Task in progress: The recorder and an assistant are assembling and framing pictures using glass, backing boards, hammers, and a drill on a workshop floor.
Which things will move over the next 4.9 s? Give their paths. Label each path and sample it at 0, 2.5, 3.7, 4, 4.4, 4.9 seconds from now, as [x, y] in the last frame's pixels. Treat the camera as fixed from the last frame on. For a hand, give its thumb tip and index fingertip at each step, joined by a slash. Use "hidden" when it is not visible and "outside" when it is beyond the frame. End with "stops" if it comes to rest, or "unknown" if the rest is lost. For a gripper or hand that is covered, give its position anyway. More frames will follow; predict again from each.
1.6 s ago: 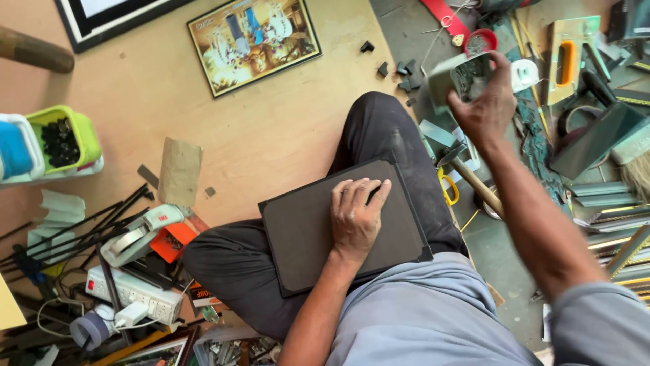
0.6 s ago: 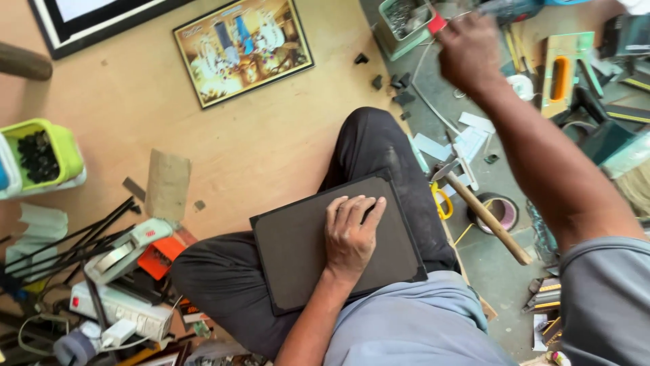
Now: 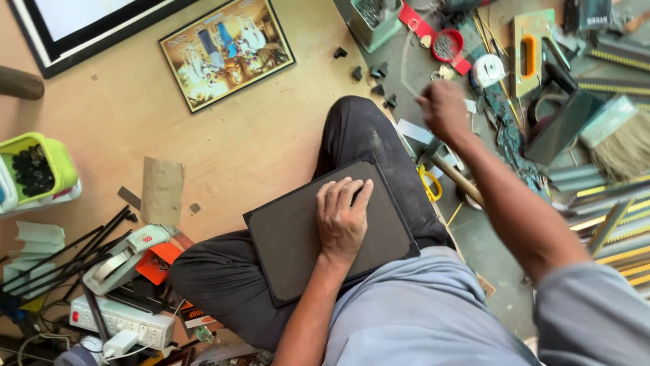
black picture frame with dark backing board: [330, 230] [328, 236] [312, 290] [306, 275] [316, 259] [312, 259]
left hand: [363, 194]/[369, 182] [368, 171]/[359, 157] [377, 195]/[358, 177] [349, 190]/[333, 177] [347, 178]/[331, 164] [343, 181]/[328, 167]

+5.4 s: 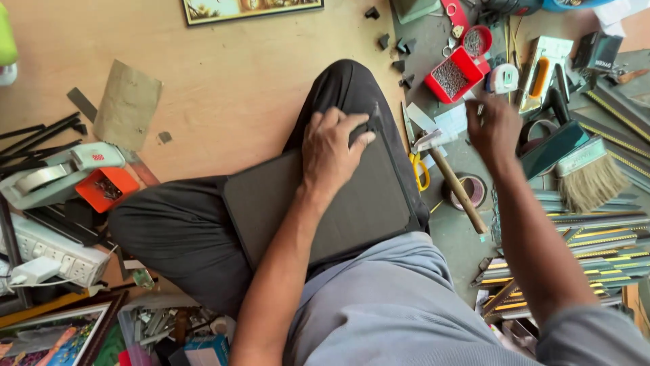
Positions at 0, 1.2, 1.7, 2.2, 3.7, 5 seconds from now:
black picture frame with dark backing board: [320, 198] [304, 173] [304, 175] [306, 176] [307, 159] [307, 162]
cordless drill: [505, 7] hidden hidden hidden [571, 117] [500, 186]
small black rubber foot: hidden hidden hidden [366, 119] [371, 105] [372, 107]
left hand: [372, 136]/[364, 115] [365, 132]/[359, 119] [364, 132]/[360, 123] [367, 124]/[362, 111] [371, 113]/[365, 100] [371, 115]/[370, 100]
right hand: [465, 106]/[467, 105] [377, 112]/[377, 108] [371, 123]/[366, 115] [415, 126]/[410, 105] [557, 150]/[596, 148] [509, 214]/[509, 171]

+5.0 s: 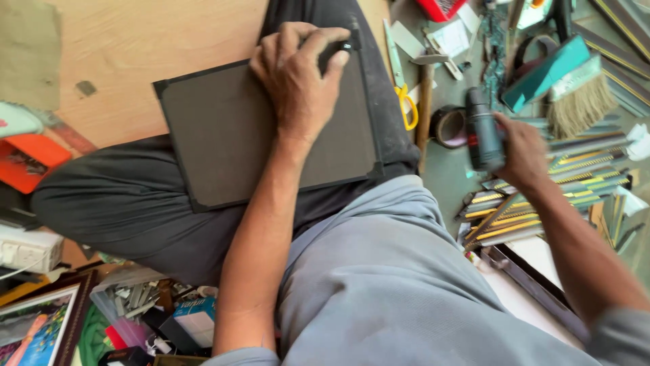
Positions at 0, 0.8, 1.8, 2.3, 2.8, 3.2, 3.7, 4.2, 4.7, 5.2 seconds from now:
black picture frame with dark backing board: [269, 124] [276, 129] [279, 121] [283, 122] [275, 125] [277, 126] [318, 71] [330, 93] [320, 115] [335, 109]
cordless drill: [485, 130] outside hidden hidden hidden [466, 69] [471, 139] [445, 143] stops
small black rubber foot: [346, 47] [341, 57] [340, 52] [345, 57] [339, 58] [350, 50] hidden hidden hidden hidden
left hand: [346, 56]/[344, 36] [342, 59]/[339, 44] [345, 52]/[338, 41] [348, 60]/[346, 48] [348, 60]/[343, 46] [353, 59]/[344, 37] [430, 109]/[440, 91] [407, 185]/[436, 155] [404, 181]/[418, 128] [411, 181]/[427, 124]
right hand: [491, 159]/[497, 113] outside unknown

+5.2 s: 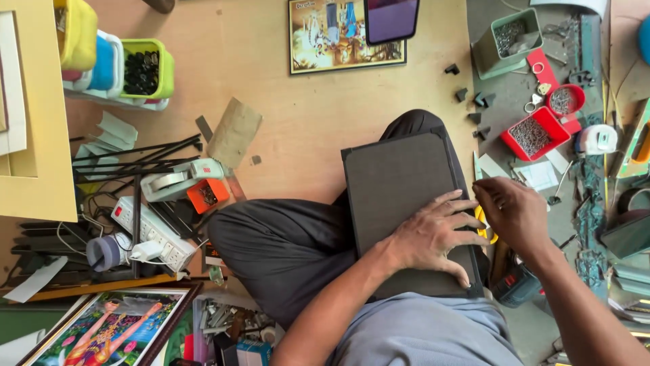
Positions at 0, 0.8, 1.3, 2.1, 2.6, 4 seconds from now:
left hand: [468, 288]/[487, 243] [444, 190]/[434, 149] [436, 136]/[427, 133] [421, 137]/[420, 131] [436, 153]/[422, 129] [435, 143]/[424, 122]
right hand: [478, 192]/[479, 185] [517, 192]/[522, 189] [567, 201]/[571, 199] [488, 152]/[489, 148] [579, 115]/[578, 114] [498, 124]/[493, 131]

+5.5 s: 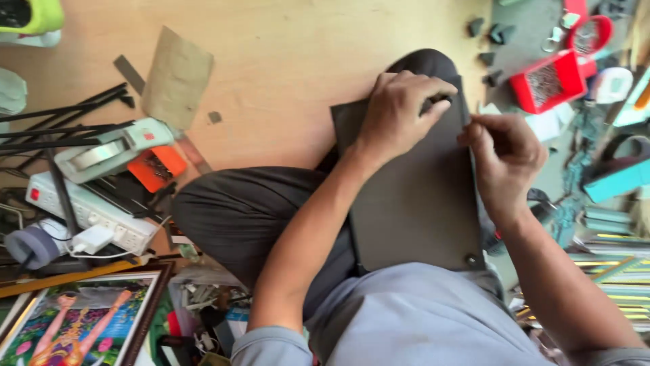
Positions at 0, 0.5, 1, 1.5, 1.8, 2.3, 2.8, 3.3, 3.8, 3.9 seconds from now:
black picture frame with dark backing board: [411, 183] [415, 194] [418, 195] [420, 197] [420, 198] [412, 192] [413, 194] [413, 193] [416, 200] [418, 199]
cordless drill: [536, 213] [536, 213] [536, 213] [536, 213] [536, 213] [536, 213] [536, 213] [546, 262] outside outside
small black rubber foot: [439, 100] [454, 105] [450, 101] [447, 97] [445, 94] [441, 90] [441, 96] [444, 94] [453, 100] [454, 100]
left hand: [442, 102]/[444, 88] [453, 114]/[451, 96] [455, 110]/[452, 90] [453, 111]/[452, 98] [454, 107]/[453, 94] [448, 100]/[446, 86] [448, 103]/[445, 90] [450, 103]/[448, 88] [459, 111]/[457, 94] [460, 111]/[458, 93]
right hand: [473, 127]/[471, 127] [505, 114]/[506, 111] [468, 100]/[463, 98] [462, 100]/[467, 97] [461, 98]/[463, 97] [527, 191]/[535, 179] [515, 253]/[541, 221] [507, 246]/[551, 221] [629, 203]/[632, 184] [631, 198]/[634, 176]

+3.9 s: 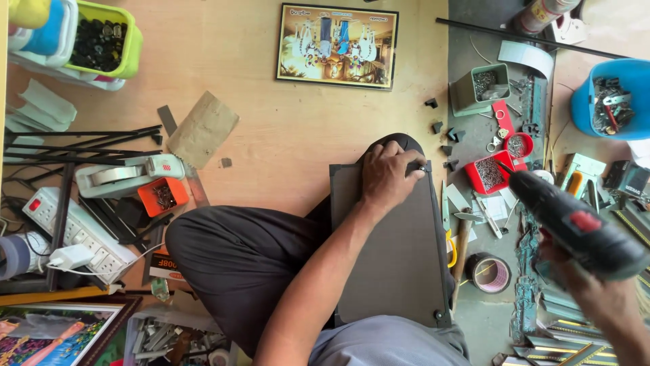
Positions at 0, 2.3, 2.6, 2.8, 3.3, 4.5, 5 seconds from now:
black picture frame with dark backing board: [390, 246] [383, 250] [382, 248] [390, 242] [432, 250] [423, 283] [438, 285]
cordless drill: [576, 224] hidden hidden [475, 179] [573, 306] [556, 301] [556, 301]
white tape measure: [542, 177] [542, 177] [542, 177] [542, 177] [542, 177] [542, 177] [593, 195]
small black rubber foot: [418, 167] [416, 185] [416, 183] [420, 180] [544, 341] stops
left hand: [423, 176]/[421, 162] [421, 189]/[418, 180] [422, 189]/[420, 179] [428, 188]/[428, 178] [427, 221]/[422, 192] [422, 232]/[423, 203] [433, 247]/[434, 224]

